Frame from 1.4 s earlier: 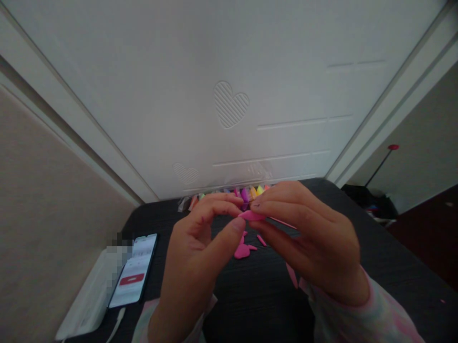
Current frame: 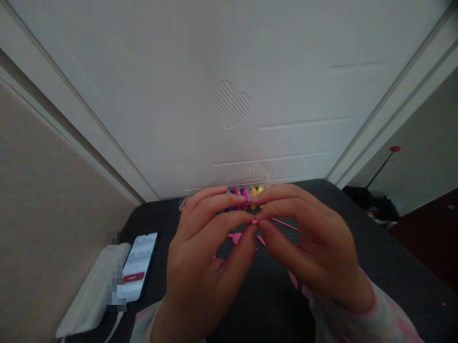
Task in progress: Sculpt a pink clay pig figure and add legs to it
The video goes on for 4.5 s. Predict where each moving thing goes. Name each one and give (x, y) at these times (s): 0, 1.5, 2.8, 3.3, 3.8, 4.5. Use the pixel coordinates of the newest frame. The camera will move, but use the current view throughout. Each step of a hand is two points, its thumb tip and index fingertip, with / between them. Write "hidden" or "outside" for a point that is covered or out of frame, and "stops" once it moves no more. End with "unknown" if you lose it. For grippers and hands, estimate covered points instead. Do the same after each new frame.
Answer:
left hand: (246, 228)/(255, 222) (245, 215)/(256, 215) (246, 212)/(255, 212) (251, 228)/(255, 207) (251, 227)/(255, 207) (244, 219)/(250, 201)
right hand: (262, 226)/(256, 222) (263, 218)/(258, 210) (260, 222)/(259, 211) (261, 221)/(265, 212) (262, 222)/(266, 213) (252, 235)/(251, 216)

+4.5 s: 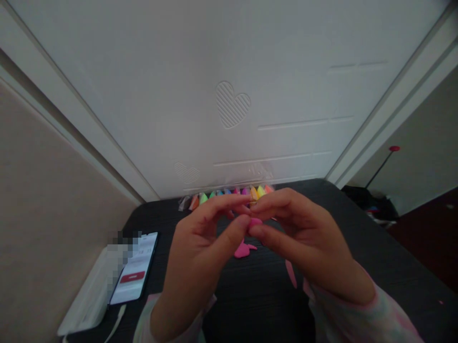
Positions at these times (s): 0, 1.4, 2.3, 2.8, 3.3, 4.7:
pink clay pig figure: (243, 249) (240, 245) (243, 231) (244, 232) stops
small pink clay leg piece: (255, 223) (230, 239) (231, 238) (232, 241) (233, 242) (233, 246)
left hand: (244, 218)/(249, 201) (231, 236)/(227, 231) (234, 239)/(230, 233) (235, 243)/(232, 238) (236, 242)/(233, 238) (233, 239)/(233, 243)
right hand: (251, 234)/(251, 215) (245, 259)/(245, 246) (248, 246)/(249, 234) stops

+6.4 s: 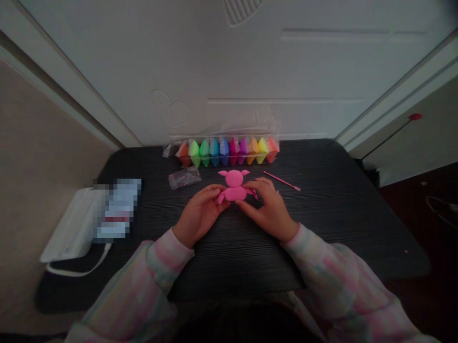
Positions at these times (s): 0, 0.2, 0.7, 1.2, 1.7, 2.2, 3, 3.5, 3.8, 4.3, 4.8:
small pink clay leg piece: (221, 197) (222, 197) (222, 192) (224, 189) stops
left hand: (220, 190)/(223, 189) (222, 192)/(224, 187) (225, 193)/(226, 187) (227, 191)/(226, 190) (229, 193)/(228, 192) (228, 193)/(228, 191) (228, 192)/(227, 193) stops
right hand: (238, 202)/(241, 189) (239, 201)/(242, 189) (239, 199)/(240, 189) (242, 197)/(242, 187) (242, 195)/(242, 188) (241, 193)/(242, 190) (242, 194)/(243, 189) (243, 192)/(244, 188) stops

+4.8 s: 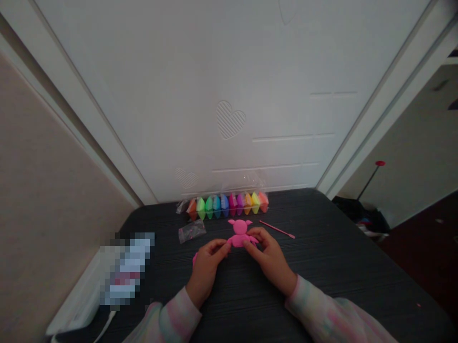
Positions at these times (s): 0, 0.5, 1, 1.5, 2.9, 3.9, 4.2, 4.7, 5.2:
pink clay pig figure: (240, 233) (241, 233) (242, 234) (241, 236) (232, 240) (231, 238) stops
small pink clay leg piece: (230, 240) (229, 240) (231, 241) (231, 243) hidden hidden (221, 244) stops
left hand: (232, 244)/(233, 246) (232, 245)/(232, 245) (231, 243)/(231, 241) (229, 243)/(231, 242) (234, 251)/(231, 238) (233, 247)/(232, 237) stops

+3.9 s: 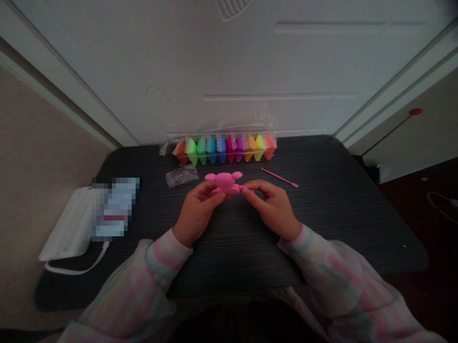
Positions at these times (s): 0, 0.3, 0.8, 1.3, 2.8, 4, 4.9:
small pink clay leg piece: hidden (213, 189) (212, 189) (214, 190) (219, 195) (215, 192) (216, 191)
right hand: (242, 191)/(239, 191) (244, 191)/(239, 188) (244, 190)/(241, 185) (245, 188)/(242, 193) (238, 191)/(239, 183) (244, 187)/(242, 188) (243, 192)/(242, 181)

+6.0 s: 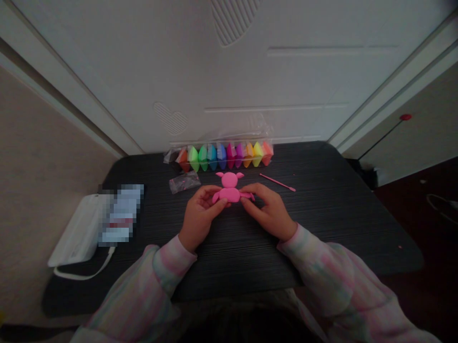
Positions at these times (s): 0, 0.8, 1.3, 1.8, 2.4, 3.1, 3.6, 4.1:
pink clay pig figure: (229, 188) (228, 187) (227, 187) (227, 187) (228, 188) (229, 188) (234, 194) (234, 204)
small pink clay leg piece: (216, 196) (217, 199) (216, 200) (216, 200) (217, 202) (217, 200) (221, 202) (220, 210)
left hand: (228, 200)/(222, 190) (229, 202)/(221, 193) (228, 202)/(219, 192) (229, 202)/(219, 194) (231, 205)/(222, 196) (230, 202)/(221, 194) (235, 206)/(227, 192) (238, 207)/(237, 209)
right hand: (242, 201)/(238, 193) (245, 199)/(240, 193) (246, 198)/(243, 191) (246, 195)/(242, 190) (243, 200)/(243, 199) (245, 198)/(242, 195) (240, 202)/(237, 197) (262, 183)/(257, 180)

